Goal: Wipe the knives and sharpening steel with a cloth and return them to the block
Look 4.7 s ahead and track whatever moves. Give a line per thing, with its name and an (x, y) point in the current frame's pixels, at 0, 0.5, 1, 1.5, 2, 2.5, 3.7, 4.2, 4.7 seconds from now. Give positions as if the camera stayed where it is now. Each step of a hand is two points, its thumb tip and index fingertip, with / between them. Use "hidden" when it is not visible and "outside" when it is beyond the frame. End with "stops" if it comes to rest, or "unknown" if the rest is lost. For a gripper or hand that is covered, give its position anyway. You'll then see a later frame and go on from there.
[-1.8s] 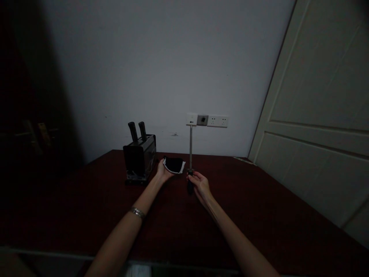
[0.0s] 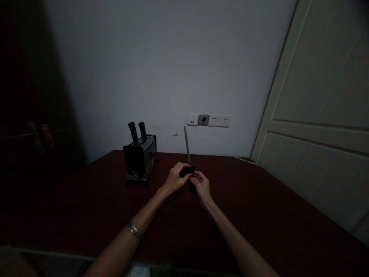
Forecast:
black and white cloth: (186, 171) (184, 170) (180, 168) (179, 168) (183, 171) (183, 171) (182, 172) (183, 173) (177, 169)
left hand: (191, 175)/(191, 168) (188, 171)/(188, 167) (183, 167)/(183, 164) (180, 166)/(180, 165) (184, 170)/(184, 169) (182, 170)/(183, 168) (184, 170)/(183, 168) (185, 171)/(185, 168) (179, 166)/(178, 164)
right hand: (189, 177)/(192, 173) (189, 177)/(191, 174) (188, 177)/(190, 174) (188, 177)/(191, 173) (187, 178)/(190, 174) (187, 178)/(189, 174) (188, 177)/(188, 178) (189, 175)/(188, 177) (186, 172)/(184, 175)

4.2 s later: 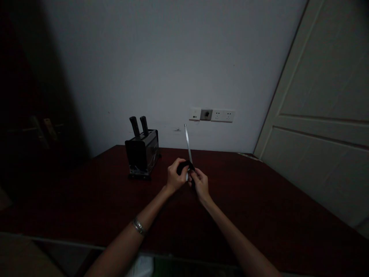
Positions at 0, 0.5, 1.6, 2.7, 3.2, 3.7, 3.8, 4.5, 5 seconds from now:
black and white cloth: (184, 168) (179, 164) (178, 162) (183, 166) (180, 164) (184, 166) stops
left hand: (187, 166)/(187, 163) (181, 161)/(180, 159) (180, 159)/(179, 157) (185, 164)/(184, 162) stops

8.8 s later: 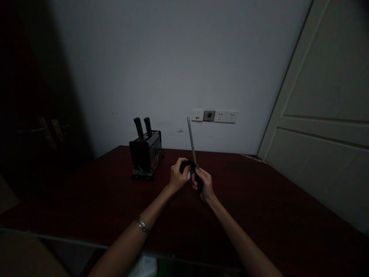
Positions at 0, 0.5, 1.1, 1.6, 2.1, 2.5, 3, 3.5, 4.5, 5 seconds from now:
sharpening steel with black handle: (194, 155) (190, 155) (192, 154) (194, 154) (197, 154) (192, 156) (201, 154) (200, 154) (193, 143) (189, 130)
black and white cloth: (187, 168) (187, 167) (184, 164) (189, 168) (185, 164) (188, 168) (188, 167) (193, 184) (194, 191) (194, 191)
left hand: (188, 165)/(188, 163) (188, 165)/(187, 163) (185, 162)/(185, 160) (188, 167)/(191, 165) (185, 164)/(187, 163) (188, 168)/(191, 164) (189, 166)/(190, 164) (196, 186)/(198, 183) (186, 175)/(199, 163) (187, 152)/(199, 144)
right hand: (196, 170)/(194, 174) (192, 171)/(193, 172) (194, 169)/(193, 171) (193, 169)/(192, 173) (198, 169)/(195, 171) (195, 169)/(196, 172) (203, 166)/(199, 169) (202, 167)/(199, 169) (193, 148)/(189, 152) unknown

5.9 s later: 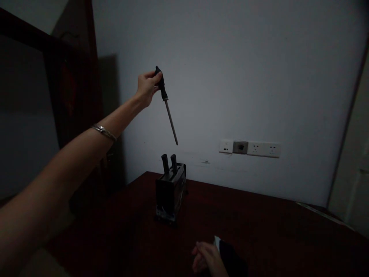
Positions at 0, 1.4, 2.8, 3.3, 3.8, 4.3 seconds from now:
sharpening steel with black handle: (167, 106) (168, 125) (171, 141) (171, 143) (171, 145) (172, 150)
left hand: (161, 69)/(163, 76) (168, 99)/(167, 103) (171, 118)/(172, 119) (172, 120)/(172, 121) (172, 122)/(173, 123) (173, 128)/(173, 127)

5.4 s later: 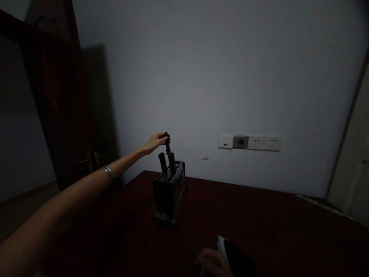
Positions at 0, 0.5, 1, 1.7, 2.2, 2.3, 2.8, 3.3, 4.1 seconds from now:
left hand: (169, 138)/(170, 137) (170, 145)/(172, 144) (169, 154)/(173, 153) (168, 154)/(175, 150) (187, 134)/(196, 132) (204, 150)/(216, 151) (225, 229)/(228, 229) (234, 253)/(230, 245) (232, 237)/(222, 240)
right hand: (201, 256)/(196, 265) (201, 258)/(195, 265) (201, 258)/(195, 264) (201, 260)/(196, 265) (196, 271)/(193, 275) (197, 270)/(194, 274) (243, 238)/(238, 237) (241, 244)/(240, 244) (243, 238)/(236, 230)

